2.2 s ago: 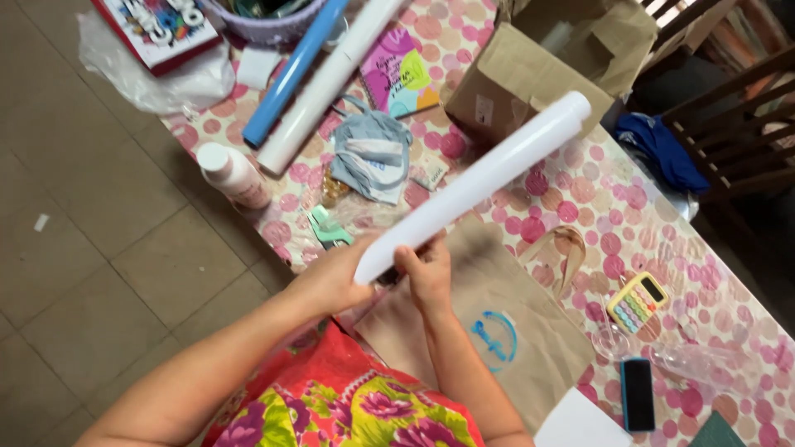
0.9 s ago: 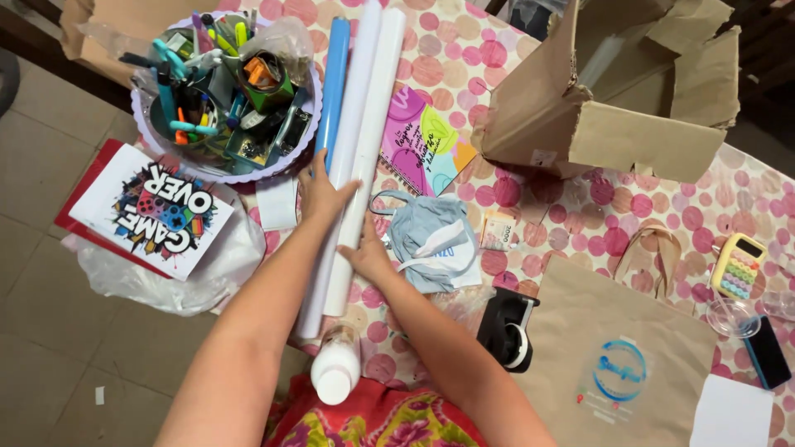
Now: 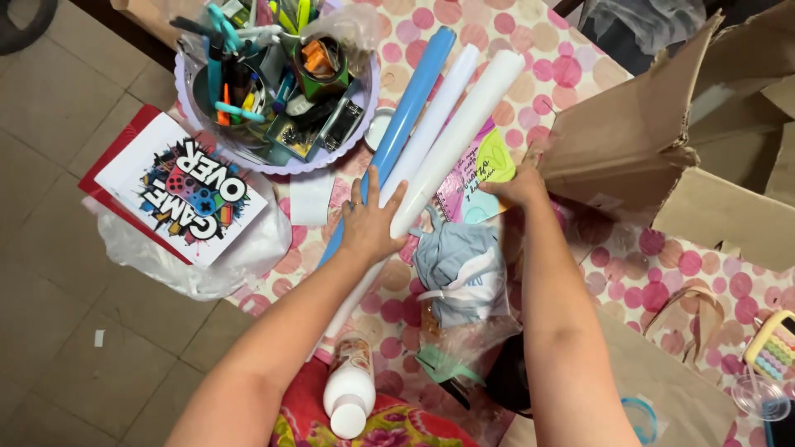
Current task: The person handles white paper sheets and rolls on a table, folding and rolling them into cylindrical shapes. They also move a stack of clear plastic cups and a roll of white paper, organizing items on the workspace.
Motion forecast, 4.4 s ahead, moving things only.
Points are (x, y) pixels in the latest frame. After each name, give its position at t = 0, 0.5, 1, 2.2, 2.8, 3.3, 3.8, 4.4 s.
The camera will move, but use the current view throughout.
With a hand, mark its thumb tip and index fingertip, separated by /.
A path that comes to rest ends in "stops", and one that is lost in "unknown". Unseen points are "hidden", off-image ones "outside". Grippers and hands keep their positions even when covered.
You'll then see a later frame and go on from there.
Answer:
pale lavender-white paper roll: (397, 180) (421, 181) (397, 189) (397, 189) (397, 189) (397, 189) hidden hidden
glossy white vinyl roll: (422, 186) (446, 189) (427, 184) (427, 184) (427, 184) (427, 184) hidden hidden
blue vinyl roll: (388, 147) (401, 173) (407, 148) (407, 148) (407, 148) (407, 148) hidden hidden
colorful spiral notebook: (475, 178) (501, 187) (488, 172) (478, 173) (478, 173) (478, 173) (478, 173) hidden
small white cup: (380, 128) (380, 128) (390, 129) (413, 99) (369, 141) hidden hidden hidden
left hand: (405, 241)/(404, 182) (420, 234)/(413, 181) (378, 155)/(380, 123) (407, 107)/(413, 82) (316, 139)/(330, 99) unknown
right hand: (480, 183)/(509, 169) (515, 210)/(529, 211) (499, 229)/(519, 211) (490, 332)/(491, 322) (497, 394)/(496, 386) outside outside outside

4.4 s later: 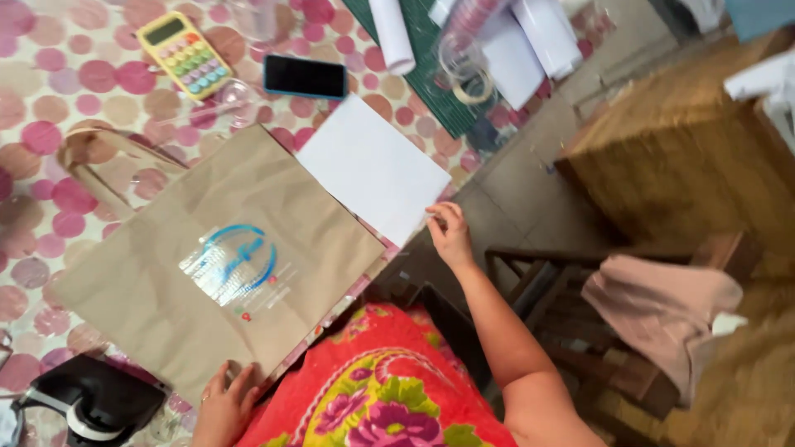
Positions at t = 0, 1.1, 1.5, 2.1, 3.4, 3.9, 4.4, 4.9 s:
clear plastic cup lid: hidden (462, 112) (431, 126) stops
left hand: (259, 388)/(253, 362) (362, 267)/(350, 246) (366, 247)/(361, 225) (488, 150)/(488, 126) outside outside outside outside
right hand: (430, 219)/(427, 210) (457, 114)/(476, 88) (467, 137)/(474, 117) (614, 67)/(627, 48) outside outside outside outside

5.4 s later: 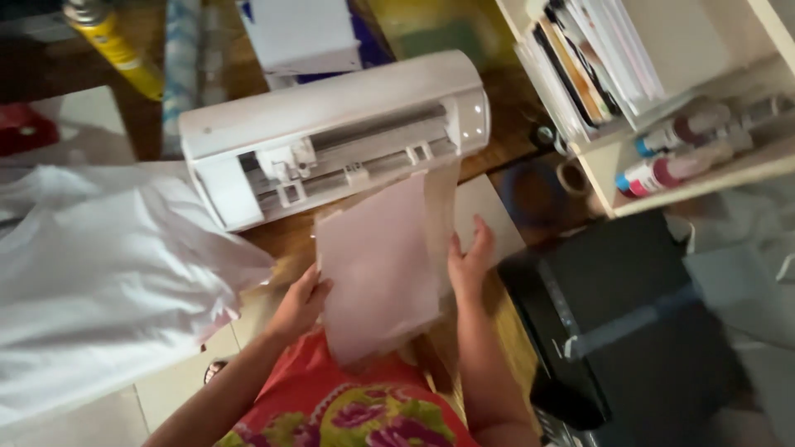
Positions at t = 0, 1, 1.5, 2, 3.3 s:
white paper sheet: (379, 267) (13, 397) outside outside outside
translucent gridded cutting mat: (395, 263) (29, 392) outside outside outside
left hand: (330, 281)/(328, 266) outside outside outside outside
right hand: (450, 232)/(473, 218) (48, 307)/(39, 250) outside outside outside

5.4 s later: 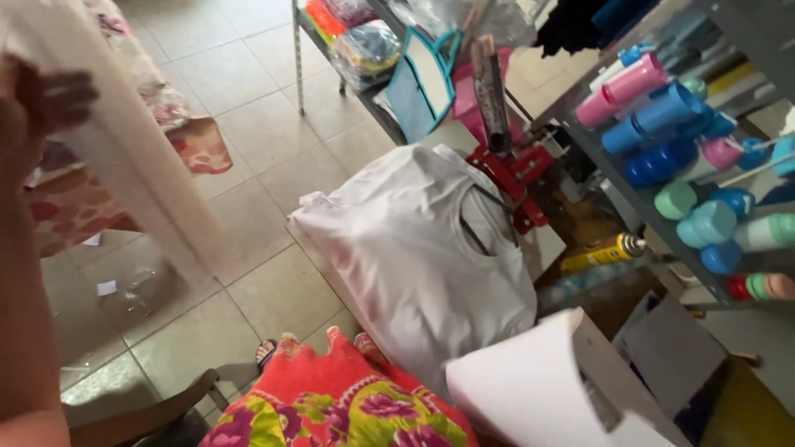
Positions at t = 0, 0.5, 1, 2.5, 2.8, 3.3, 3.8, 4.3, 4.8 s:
white paper sheet: hidden hidden (610, 400) (97, 153) (47, 106) outside outside outside outside
translucent gridded cutting mat: (118, 143) (461, 113) (470, 225) hidden hidden hidden hidden hidden hidden
left hand: (11, 55)/(43, 81) outside (385, 213)/(389, 208) (73, 127)/(67, 130) (67, 97)/(51, 101) outside outside outside outside

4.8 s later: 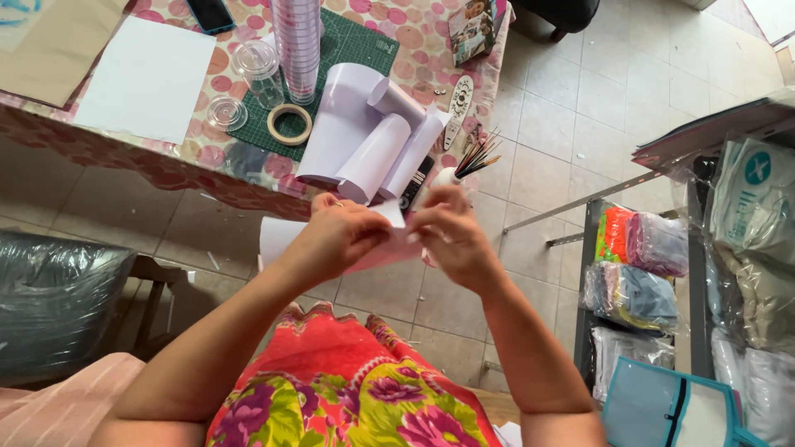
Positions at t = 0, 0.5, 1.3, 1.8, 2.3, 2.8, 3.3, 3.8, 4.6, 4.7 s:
white paper sheet: (333, 246) (351, 255) (341, 251) (338, 257) (349, 250) (331, 246) (400, 285) (367, 276) (379, 269) (383, 267)
left hand: (385, 243)/(390, 232) (368, 227)/(376, 220) (338, 208)/(345, 202) (346, 222)/(354, 214) (348, 216)/(355, 211) (301, 191)/(308, 184) (391, 269)/(395, 241) (398, 247)/(396, 240) (369, 229)/(379, 223) (365, 226)/(379, 219)
right hand: (415, 231)/(409, 231) (420, 251)/(428, 213) (416, 288)/(452, 191) (403, 240)/(423, 186) (417, 229)/(416, 227) (404, 253)/(440, 183) (397, 261)/(412, 190) (433, 240)/(423, 234) (468, 235)/(499, 170) (443, 246)/(466, 181)

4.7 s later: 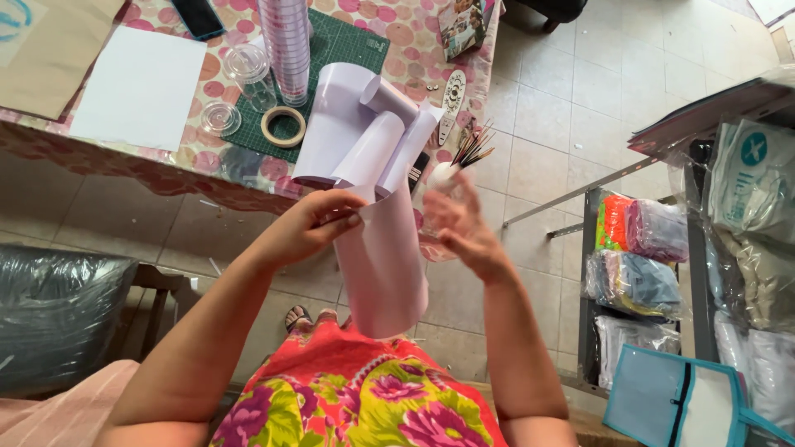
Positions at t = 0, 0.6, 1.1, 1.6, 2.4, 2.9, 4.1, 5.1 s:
white paper sheet: (380, 261) (387, 269) (395, 274) (378, 239) (375, 219) (339, 181) (350, 270) (393, 269)
left hand: (360, 221)/(374, 213) (378, 221)/(384, 213) (376, 226)/(390, 215) (336, 200)/(349, 185) (303, 176)/(311, 166) (250, 152)/(253, 141) (380, 250)/(370, 242) (374, 259)/(382, 244)
right hand: (439, 237)/(459, 172) (398, 221)/(399, 210) (411, 216)/(410, 212) (454, 234)/(456, 202) (464, 225)/(466, 220) (427, 231)/(471, 186) (384, 236)/(378, 234) (385, 252)/(378, 196)

